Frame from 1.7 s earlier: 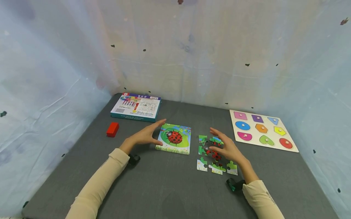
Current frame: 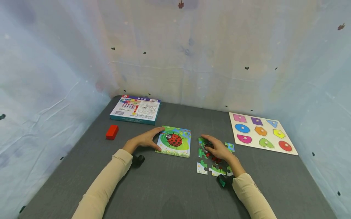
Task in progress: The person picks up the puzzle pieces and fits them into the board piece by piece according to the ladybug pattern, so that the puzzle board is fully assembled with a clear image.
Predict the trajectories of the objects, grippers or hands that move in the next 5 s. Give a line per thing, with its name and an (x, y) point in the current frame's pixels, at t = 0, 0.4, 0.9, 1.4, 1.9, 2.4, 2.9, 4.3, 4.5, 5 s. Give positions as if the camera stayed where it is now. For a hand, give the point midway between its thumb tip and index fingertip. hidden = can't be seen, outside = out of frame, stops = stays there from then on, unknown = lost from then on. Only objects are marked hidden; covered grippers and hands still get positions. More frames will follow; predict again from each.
green corner puzzle piece with ladybug antennae: (202, 142) (202, 142) (202, 142) (190, 137) (177, 134) (170, 132) stops
right hand: (201, 142) (201, 143) (199, 142) (187, 138) (174, 134) (168, 132) (166, 130) (166, 130) (166, 130) (180, 131)

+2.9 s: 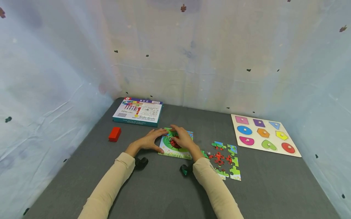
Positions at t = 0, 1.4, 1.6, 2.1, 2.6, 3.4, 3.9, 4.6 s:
blue and green edge puzzle piece: (219, 145) (219, 145) (219, 145) (219, 145) (219, 145) (218, 145) (212, 142) (188, 134)
right hand: (168, 132) (168, 131) (168, 132) (182, 132) (210, 139) (218, 146) (211, 142) (186, 135)

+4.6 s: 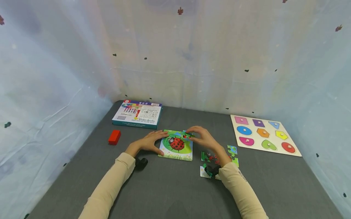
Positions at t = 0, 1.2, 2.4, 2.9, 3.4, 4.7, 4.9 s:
blue and green edge puzzle piece: (187, 135) (179, 135) stops
blue sky corner puzzle piece: (232, 150) (232, 150) (232, 150) (232, 150) (232, 150) (229, 147) (222, 144)
right hand: (186, 137) (175, 138) (179, 135) (203, 134) (225, 140) (227, 147) (222, 143)

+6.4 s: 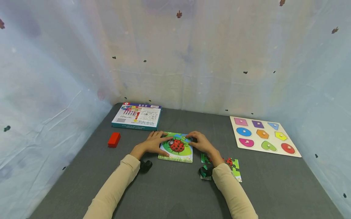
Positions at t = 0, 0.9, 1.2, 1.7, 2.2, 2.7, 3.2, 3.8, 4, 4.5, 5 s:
green leaf edge puzzle piece: (205, 158) (205, 158) (205, 158) (205, 158) (205, 158) (205, 158) (205, 158) (205, 158) (204, 158) (196, 153) (180, 147)
left hand: (169, 147) (176, 148) (178, 150) (178, 150) (178, 150) (178, 151) (177, 150) (177, 150) (177, 149) (169, 146) (164, 147)
right hand: (185, 141) (184, 141) (184, 141) (184, 141) (192, 139) (206, 153) (206, 159) (205, 159) (204, 159) (196, 155) (180, 149)

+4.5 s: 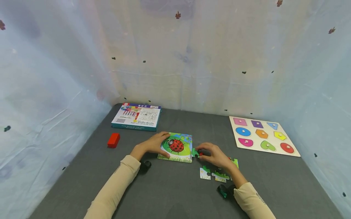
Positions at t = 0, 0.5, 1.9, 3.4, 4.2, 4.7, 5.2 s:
green leaf edge puzzle piece: (196, 153) (180, 147) (168, 145) stops
right hand: (195, 154) (179, 149) (166, 146) (168, 146) stops

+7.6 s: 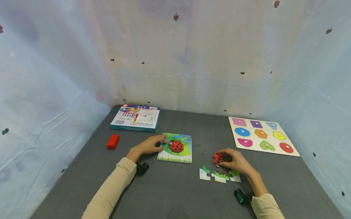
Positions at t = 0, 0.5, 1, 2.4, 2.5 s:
red spotted ladybug body puzzle piece: (218, 159) (201, 150) (182, 147) (176, 146) (176, 147)
right hand: (216, 159) (201, 151) (183, 147) (175, 148) (175, 148)

